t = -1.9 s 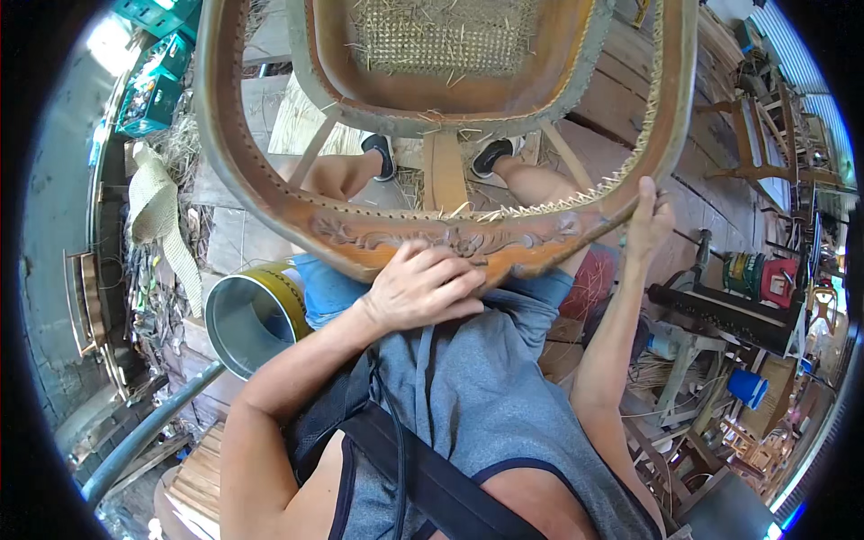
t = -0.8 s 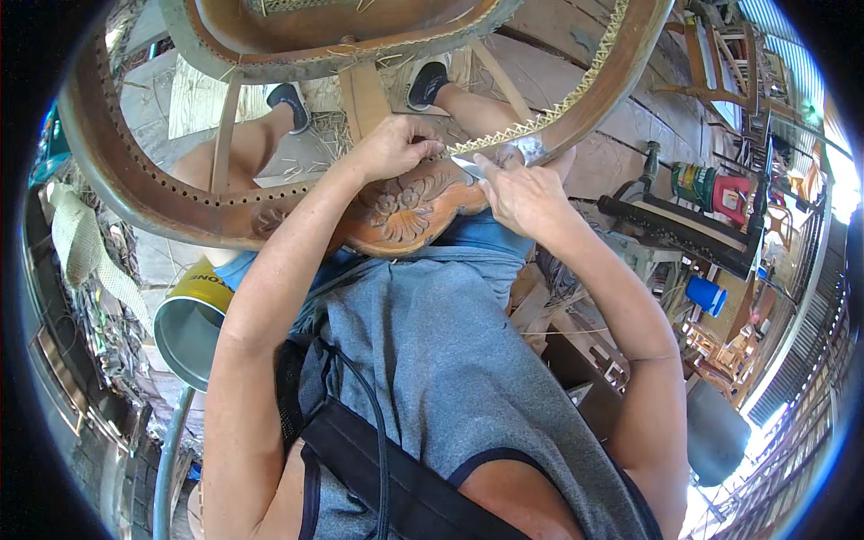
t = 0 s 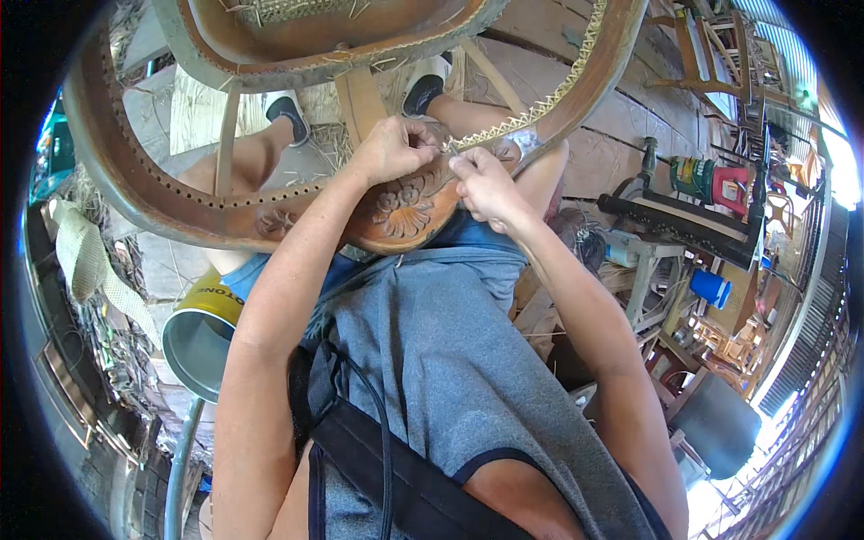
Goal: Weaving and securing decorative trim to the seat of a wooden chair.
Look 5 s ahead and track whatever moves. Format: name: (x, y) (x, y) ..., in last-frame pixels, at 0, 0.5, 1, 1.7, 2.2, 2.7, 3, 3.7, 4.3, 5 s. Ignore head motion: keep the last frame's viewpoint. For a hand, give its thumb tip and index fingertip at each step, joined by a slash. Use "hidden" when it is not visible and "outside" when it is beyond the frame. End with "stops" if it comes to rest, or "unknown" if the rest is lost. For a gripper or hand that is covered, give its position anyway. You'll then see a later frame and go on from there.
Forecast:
small knife with pale green handle: (459, 165) (463, 151) (488, 135) (476, 156) (474, 150) (471, 151) (469, 151) (487, 145) (476, 157) (523, 12)
left hand: (432, 151)/(428, 148) (433, 153)/(429, 146) (450, 145)/(450, 136) (444, 139)/(440, 140) (440, 143)/(434, 142) (438, 137)/(435, 133) (436, 140)/(429, 129) (453, 141)/(446, 132) (427, 139)/(434, 131) (426, 138)/(433, 127)
right hand: (464, 163)/(466, 153) (448, 131)/(456, 149) (496, 145)/(483, 129) (498, 171)/(493, 160) (484, 166)/(486, 156) (474, 143)/(485, 147) (463, 138)/(469, 153) (504, 164)/(503, 154) (494, 164)/(490, 153) outside/(476, 29)

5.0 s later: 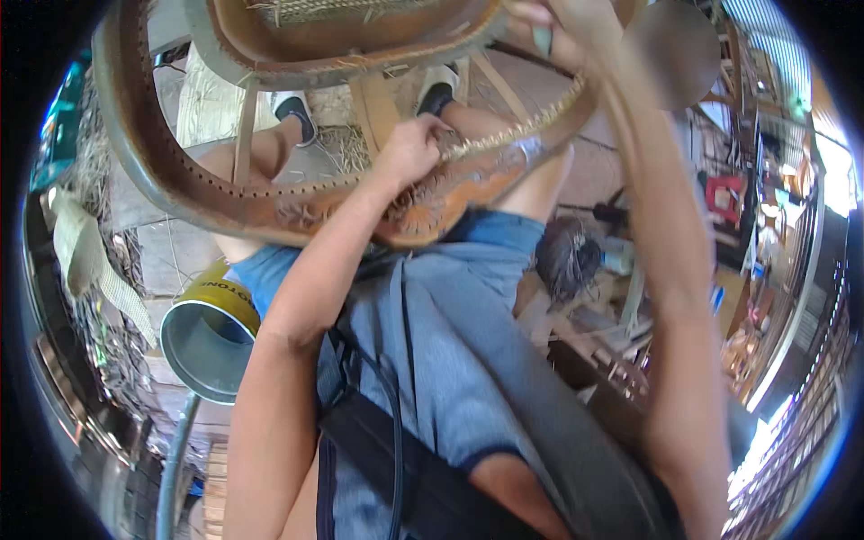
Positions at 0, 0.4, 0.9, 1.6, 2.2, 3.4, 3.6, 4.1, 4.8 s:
small knife with pale green handle: (541, 34) (500, 163) (489, 151) (484, 142) (511, 154) (505, 147) (494, 143) (507, 168) (509, 134)
left hand: (437, 144)/(443, 135) (467, 144)/(462, 138) (459, 147)/(455, 145) (463, 143)/(452, 141) (473, 145)/(466, 137) (464, 152)/(461, 136) (465, 150)/(457, 139) (466, 147)/(462, 137) (490, 137)/(482, 125)
right hand: (502, 13)/(500, 46) (510, 173)/(507, 164) (498, 169)/(499, 161) (489, 143)/(490, 139) (527, 168)/(522, 152) (506, 155)/(509, 148) (506, 155)/(507, 154) (491, 138)/(490, 151) (505, 129)/(502, 145)

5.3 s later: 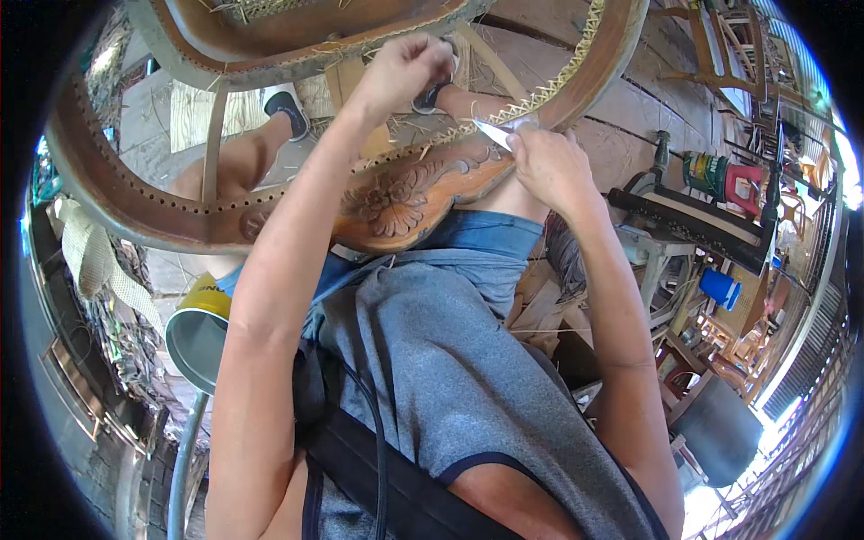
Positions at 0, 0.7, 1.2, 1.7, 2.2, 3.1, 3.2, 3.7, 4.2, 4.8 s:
small knife with pale green handle: (499, 135) (512, 121) (522, 110) (487, 144) (492, 141) (501, 134) (497, 136) (524, 130) (514, 137) (512, 140)
left hand: (449, 54)/(454, 67) (489, 96)/(477, 106) (486, 63)/(466, 52) (449, 135)/(444, 125) (443, 142)/(441, 141) (462, 125)/(455, 126) (460, 126)/(454, 127) (467, 132)/(461, 126) stops
right hand: (517, 141)/(527, 146) (488, 136)/(504, 133) (542, 125)/(540, 119) (504, 158)/(495, 145) (484, 144)/(489, 143) (514, 149)/(523, 146) (508, 151)/(517, 145) (519, 148)/(541, 145) (520, 149)/(547, 155) (516, 154)/(544, 156)

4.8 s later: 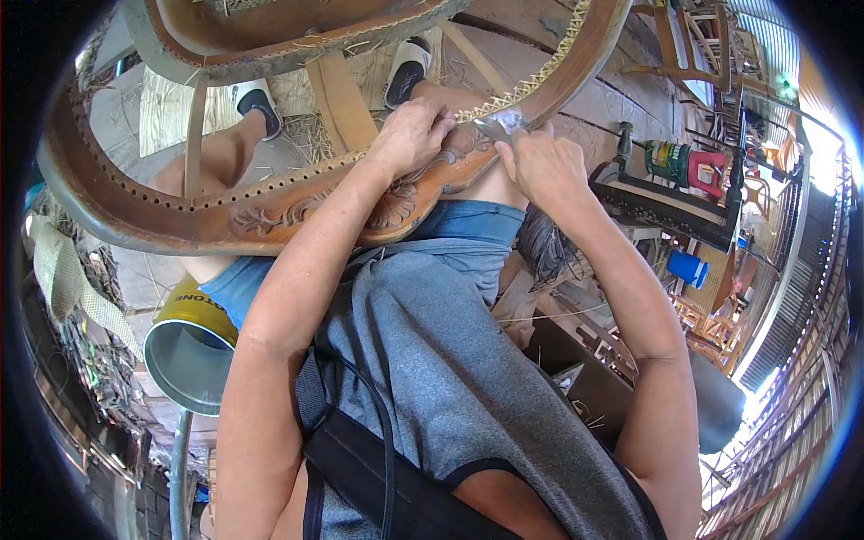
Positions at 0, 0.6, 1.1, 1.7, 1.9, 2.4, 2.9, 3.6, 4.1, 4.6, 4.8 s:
carved wooden chair with cane seat: (337, 86) (330, 87) (334, 89) (355, 120) (396, 97) (307, 53) (335, 83) (338, 81) stops
small knife with pale green handle: (494, 131) (490, 132) (482, 127) (452, 87) (492, 134) (395, 96) (423, 87) (446, 98) (447, 94) (460, 106) (460, 109)
yellow-handled snips: hidden hidden hidden (575, 385) (575, 385) (556, 391) (576, 381) (506, 161) stops
left hand: (449, 119)/(439, 117) (457, 119)/(443, 118) (454, 126)/(444, 123) (470, 90)/(488, 104) (515, 122)/(517, 135) (419, 93)/(413, 94) (442, 105)/(430, 98) (457, 114)/(450, 111) (459, 112)/(453, 108) (464, 116)/(449, 115) (462, 124)/(450, 120)
right hand: (499, 143)/(524, 145) (499, 123)/(506, 144) (481, 118)/(479, 131) (453, 159)/(468, 144) (554, 241)/(559, 219) (560, 259)/(564, 260) (575, 368)/(574, 373) (499, 169)/(485, 178) (500, 157)/(490, 180) (507, 151)/(487, 174) (507, 151)/(491, 180)

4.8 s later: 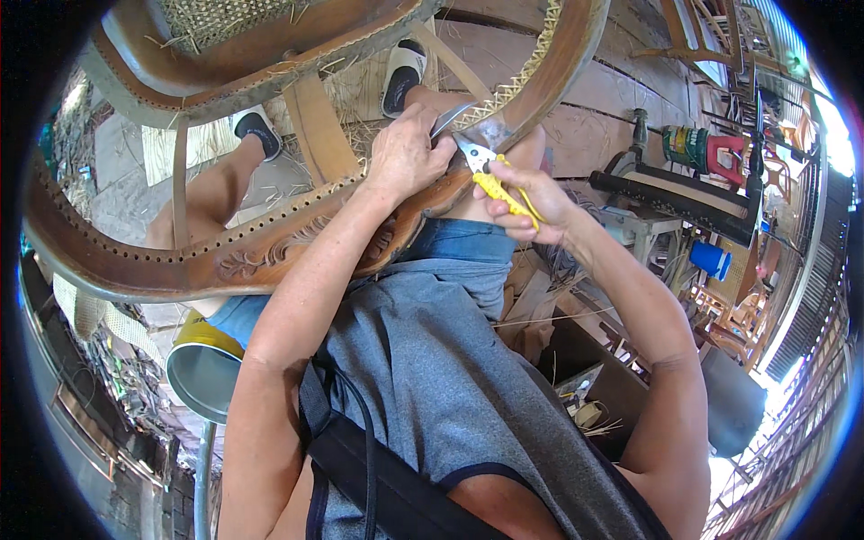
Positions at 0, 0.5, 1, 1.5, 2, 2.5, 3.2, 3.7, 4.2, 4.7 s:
small knife with pale green handle: (444, 120) (440, 115) (432, 110) (448, 110) (442, 109) (437, 105) (434, 106) (435, 107) (434, 105) (432, 101)
yellow-handled snips: (491, 174) (503, 172) (496, 159) (518, 164) (506, 144) (523, 164) (496, 151) (535, 153) (532, 155) (539, 177)
left hand: (446, 137)/(435, 133) (464, 146)/(428, 140) (454, 144)/(434, 137) (482, 140)/(457, 112) (463, 146)/(448, 122) (451, 137)/(441, 122) stops
right hand: (496, 163)/(481, 196) (511, 158)/(494, 187) (484, 155)/(492, 176) (516, 150)/(507, 173) (498, 154)/(516, 169) (523, 140)/(515, 166) (498, 159)/(515, 147) (525, 135)/(524, 154) (526, 143)/(527, 156) (528, 171)/(519, 170)

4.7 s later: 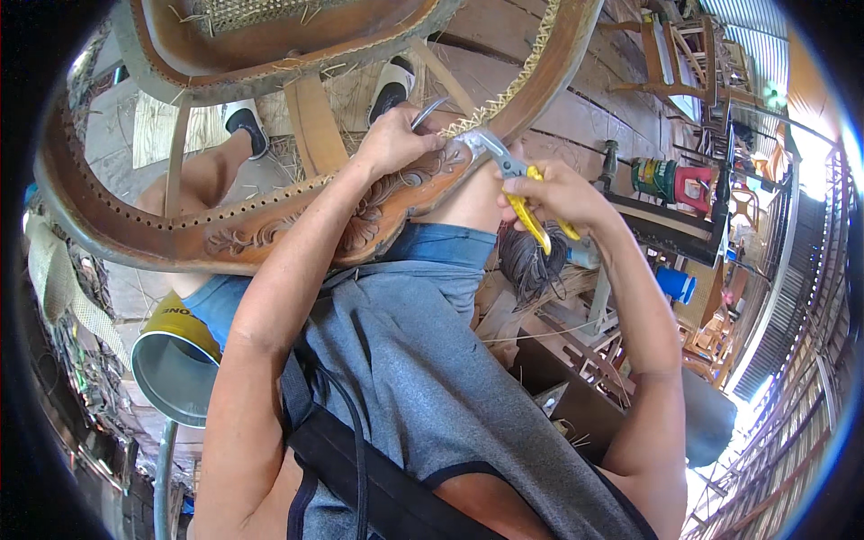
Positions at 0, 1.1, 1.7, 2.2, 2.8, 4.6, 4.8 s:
small knife with pale green handle: (424, 115) (424, 118) (472, 99) (456, 119) (409, 95) (403, 107) (407, 109)
yellow-handled snips: (520, 182) (519, 159) (541, 168) (536, 138) (542, 153) (534, 145) (545, 150)
left hand: (437, 144)/(433, 137) (440, 142)/(435, 137) (489, 125)/(474, 118) (458, 132)/(449, 130) (419, 108)/(411, 109) (410, 120)/(408, 125) (412, 122)/(409, 127)
right hand: (507, 182)/(499, 183) (509, 148)/(504, 163) (522, 159)/(524, 168) (516, 124)/(521, 142) (526, 144)/(532, 157) (527, 133)/(540, 140) (524, 127)/(524, 151)

